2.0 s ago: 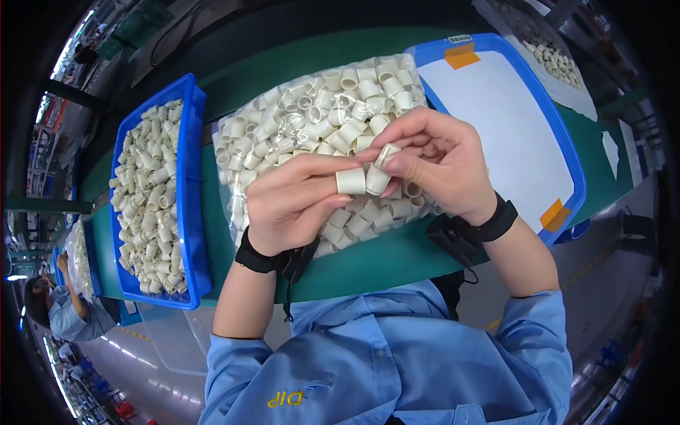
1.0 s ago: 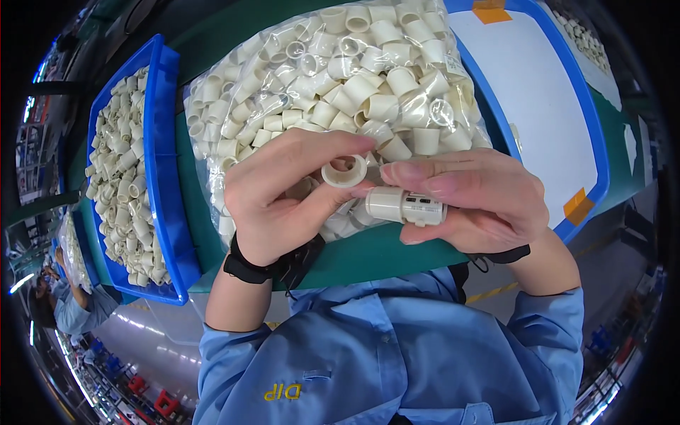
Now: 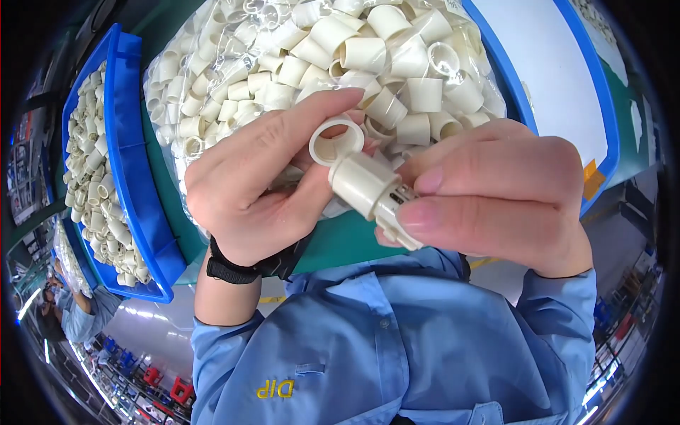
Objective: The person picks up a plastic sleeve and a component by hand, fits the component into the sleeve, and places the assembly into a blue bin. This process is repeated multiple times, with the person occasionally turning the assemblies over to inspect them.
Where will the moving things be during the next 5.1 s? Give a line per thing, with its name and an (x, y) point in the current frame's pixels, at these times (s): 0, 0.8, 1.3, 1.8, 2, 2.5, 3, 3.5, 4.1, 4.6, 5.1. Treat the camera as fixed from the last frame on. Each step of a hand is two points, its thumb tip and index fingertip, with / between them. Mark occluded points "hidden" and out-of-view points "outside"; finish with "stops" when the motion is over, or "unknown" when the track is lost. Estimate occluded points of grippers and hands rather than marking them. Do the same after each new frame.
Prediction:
cream plastic sleeve: (336, 142) (338, 141) (327, 154) (319, 164) (325, 179) (371, 184) (365, 177) (372, 179) (368, 182) (356, 176) (361, 213)
cream plastic socket component: (377, 198) (360, 166) (360, 183) (364, 195) (347, 236) (389, 237) (378, 229) (379, 227) (379, 227) (370, 220) (369, 251)
left hand: (362, 163)/(328, 92) (326, 139)/(349, 91) (330, 148)/(347, 105) (326, 151)/(329, 110) (357, 157)/(363, 107) (367, 175)/(379, 123) (377, 175)/(372, 131) (354, 175)/(355, 113) (368, 176)/(373, 138) (361, 167)/(358, 144) (376, 199)/(381, 165)
right hand: (396, 218)/(420, 214) (396, 193)/(397, 179) (380, 201)/(379, 177) (404, 257)/(419, 189) (371, 249)/(346, 132) (392, 329)/(341, 168) (382, 306)/(346, 167) (375, 302)/(347, 178) (374, 307)/(343, 174) (368, 289)/(367, 207) (371, 301)/(362, 189)

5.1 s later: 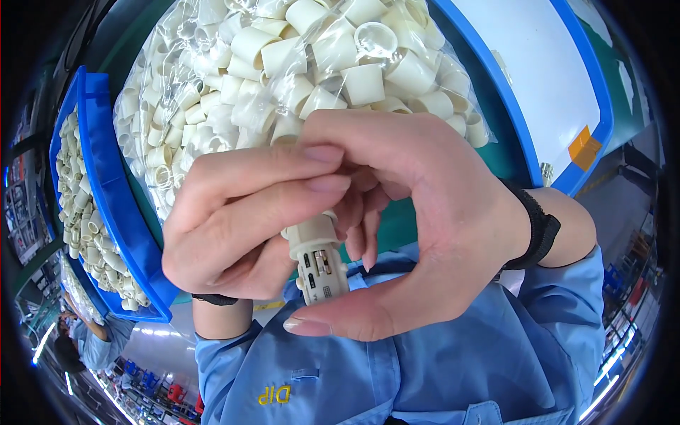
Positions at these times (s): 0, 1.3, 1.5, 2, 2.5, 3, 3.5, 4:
cream plastic sleeve: (306, 224) (281, 205) (294, 216) (276, 243) (92, 269) hidden hidden hidden
cream plastic socket component: (319, 263) (337, 211) (357, 210) (338, 243) (87, 250) hidden hidden hidden
left hand: (326, 206)/(316, 172) (332, 228)/(276, 151) (331, 238)/(284, 165) (322, 242)/(289, 188) (94, 254)/(82, 247) (93, 248)/(82, 245) (95, 254)/(93, 251) (97, 258)/(93, 252)
right hand: (331, 313)/(304, 199) (390, 270)/(257, 158) (406, 247)/(259, 167) (395, 369)/(258, 221) (547, 71)/(531, 42) (531, 89)/(521, 69) (531, 85)/(518, 69) (527, 87)/(514, 66)

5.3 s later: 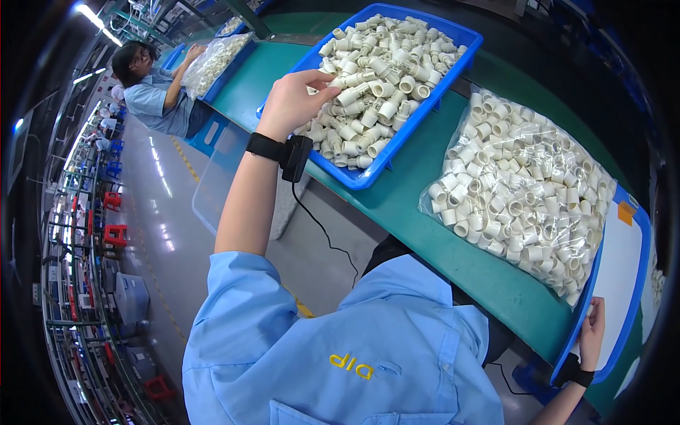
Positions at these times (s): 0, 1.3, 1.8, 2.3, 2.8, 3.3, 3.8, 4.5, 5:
cream plastic sleeve: hidden hidden hidden hidden hidden hidden (552, 184) (561, 213) (565, 225)
cream plastic socket component: hidden hidden (584, 315) (584, 311) (582, 309) (588, 310) (602, 271) (566, 241) (580, 248)
right hand: (585, 317)/(589, 302) (587, 326)/(592, 311) (582, 317)/(586, 304) (579, 320)/(582, 306) (577, 318)/(580, 306) (583, 315)/(588, 304) (599, 280)/(610, 255) (564, 255)/(570, 229) (576, 255)/(582, 235)

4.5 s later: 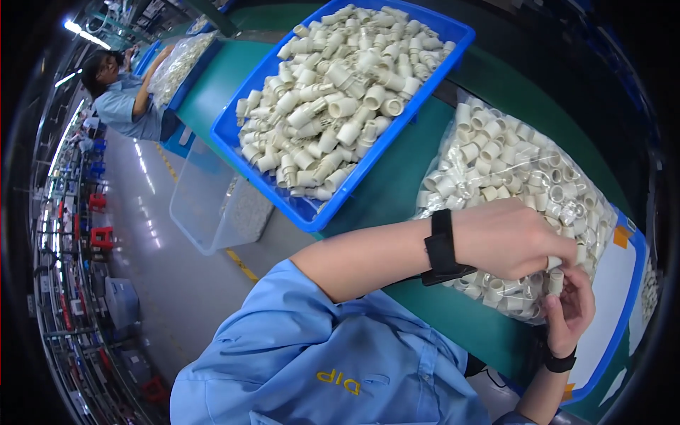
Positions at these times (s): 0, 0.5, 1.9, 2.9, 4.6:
cream plastic sleeve: (554, 261) (555, 287) (551, 263) (554, 264) (548, 270)
cream plastic socket component: (555, 283) (569, 290) (564, 288) (559, 289) (558, 289)
left hand: (538, 255)/(553, 259) (557, 296)/(567, 300) (544, 281)/(568, 241) (538, 258)/(556, 258) (534, 269)/(550, 268)
right hand: (551, 298)/(562, 268) (563, 299)/(574, 274) (554, 297)/(580, 277) (556, 299)/(568, 287) (554, 299)/(567, 284)

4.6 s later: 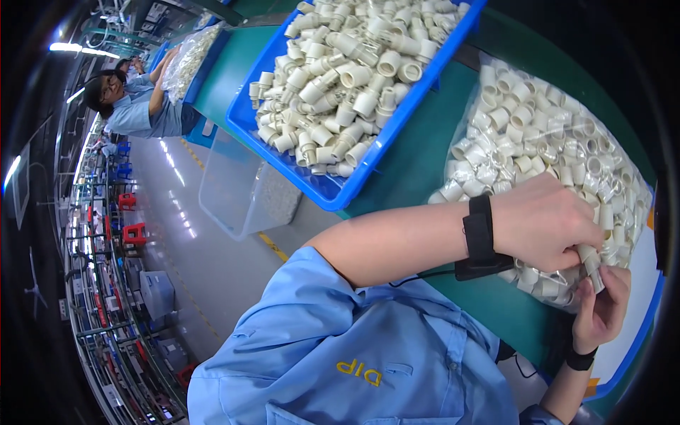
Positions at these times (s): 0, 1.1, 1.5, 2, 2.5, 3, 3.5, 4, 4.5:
cream plastic sleeve: (585, 252) (570, 252) (576, 259) (573, 254) (570, 256) (571, 257) (569, 256) (572, 263) (573, 253)
cream plastic socket component: (594, 273) (581, 282) (580, 282) (582, 282) (578, 280) (574, 277) (572, 282) (579, 288) (588, 279)
left hand: (571, 250)/(588, 249) (555, 243)/(599, 241) (556, 244)/(601, 242) (552, 248)/(602, 244) (550, 248)/(597, 251) (566, 258)/(591, 246) (556, 249)/(588, 253) (562, 254)/(590, 255) (570, 265)/(583, 240)
right hand: (589, 284)/(603, 268) (570, 290)/(594, 288) (566, 291)/(589, 290) (569, 302)/(586, 299) unknown

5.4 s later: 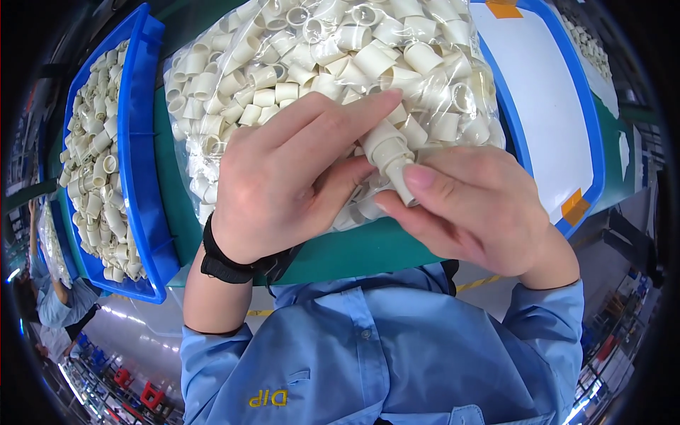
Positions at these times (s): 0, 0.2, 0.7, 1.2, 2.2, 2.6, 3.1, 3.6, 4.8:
cream plastic sleeve: (380, 139) (386, 154) (377, 178) (385, 174) (387, 190) (377, 189) (378, 175) hidden hidden
cream plastic socket component: (397, 169) (397, 187) (380, 218) (390, 209) (396, 220) (378, 223) (382, 203) (404, 191) hidden
left hand: (334, 155)/(384, 103) (357, 164)/(394, 113) (375, 184)/(374, 133) (383, 187)/(407, 140) (364, 193)/(407, 147) (380, 195)/(387, 167) (388, 184)/(371, 164) (378, 185)/(398, 166) (243, 290)/(247, 288)
right hand: (393, 207)/(406, 167) (384, 214)/(404, 178) (401, 277)/(429, 154) (387, 263)/(376, 164) (395, 264)/(373, 168) (381, 277)/(376, 180) (377, 257)/(374, 182) (385, 226)/(393, 171) (570, 227)/(562, 228)

